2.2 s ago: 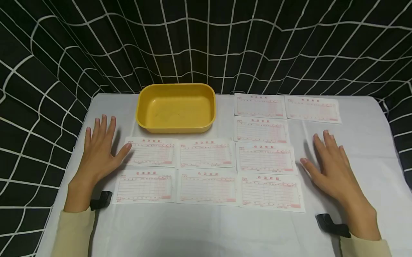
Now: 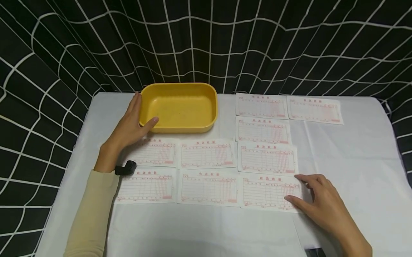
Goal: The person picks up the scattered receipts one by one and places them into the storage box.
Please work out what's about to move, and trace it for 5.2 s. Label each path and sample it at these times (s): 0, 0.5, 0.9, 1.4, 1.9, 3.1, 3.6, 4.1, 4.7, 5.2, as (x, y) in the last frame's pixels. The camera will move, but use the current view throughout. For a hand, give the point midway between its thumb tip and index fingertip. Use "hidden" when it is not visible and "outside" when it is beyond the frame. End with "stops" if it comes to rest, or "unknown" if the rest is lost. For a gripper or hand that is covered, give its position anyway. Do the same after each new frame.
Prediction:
white receipt with red print: (273, 192) (273, 193) (275, 193) (276, 191) (282, 177) (216, 111) (191, 104) (182, 107) (175, 116) (175, 116)
right hand: (292, 182) (293, 184) (296, 183) (302, 185) (311, 172) (249, 109) (222, 101) (209, 99) (224, 103) (244, 122)

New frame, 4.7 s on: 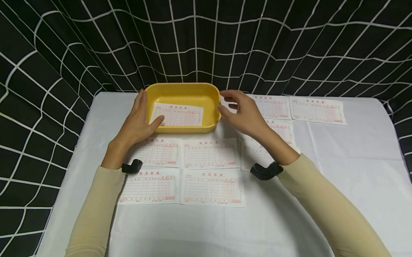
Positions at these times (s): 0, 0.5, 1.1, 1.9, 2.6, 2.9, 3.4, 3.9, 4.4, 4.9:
white receipt with red print: (258, 156) (258, 156) (258, 156) (258, 156) (271, 158) (273, 159) (274, 156) (272, 156) (272, 150) (274, 134)
right hand: (228, 103) (248, 122) (271, 144) (289, 155) (291, 154) (292, 155) (294, 157) (295, 153) (300, 145) (303, 133)

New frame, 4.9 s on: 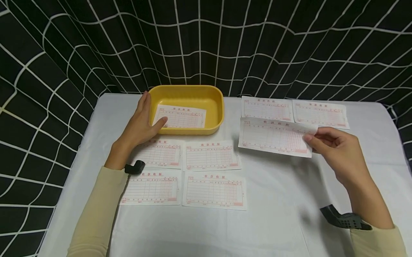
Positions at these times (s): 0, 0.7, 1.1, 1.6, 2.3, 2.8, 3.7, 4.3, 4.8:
white receipt with red print: (277, 137) (227, 112) (206, 109) (195, 113) (184, 116) stops
right hand: (306, 136) (258, 112) (236, 106) (223, 107) (239, 116) (238, 136) (234, 151) (234, 151) (238, 150)

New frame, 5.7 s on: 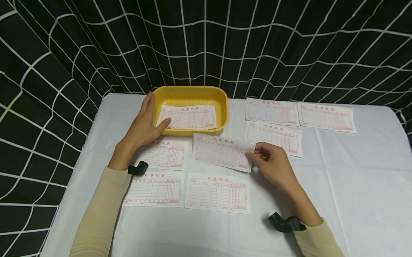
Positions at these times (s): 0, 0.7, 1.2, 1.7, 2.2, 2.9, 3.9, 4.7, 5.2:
white receipt with red print: (223, 153) (225, 131) (211, 112) (195, 110) (183, 113) (182, 118) stops
right hand: (253, 152) (257, 134) (243, 112) (223, 108) (210, 108) (207, 103) (235, 152) (241, 179) (241, 182)

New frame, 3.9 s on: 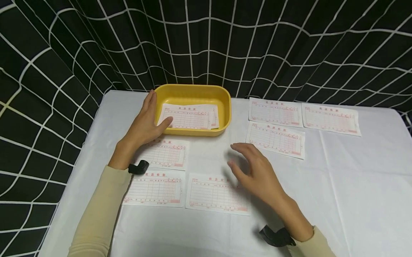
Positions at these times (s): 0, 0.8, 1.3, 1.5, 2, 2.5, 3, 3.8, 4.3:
white receipt with red print: (218, 194) (218, 194) (218, 194) (218, 194) (218, 192) (221, 192) (225, 187) (224, 133) (207, 110)
right hand: (237, 153) (242, 180) (243, 183) (243, 184) (245, 188) (250, 185) (255, 173) (257, 128) (240, 104)

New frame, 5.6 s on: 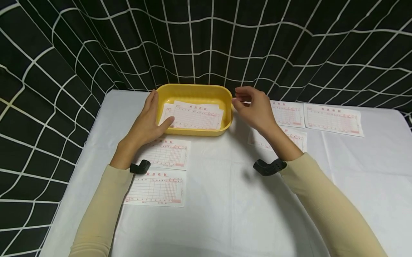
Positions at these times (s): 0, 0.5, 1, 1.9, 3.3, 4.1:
white receipt with red print: (164, 154) (164, 154) (164, 154) (164, 154) (166, 153) (195, 150)
right hand: (241, 99) (237, 111) (217, 134) (191, 149) (200, 155) (227, 149)

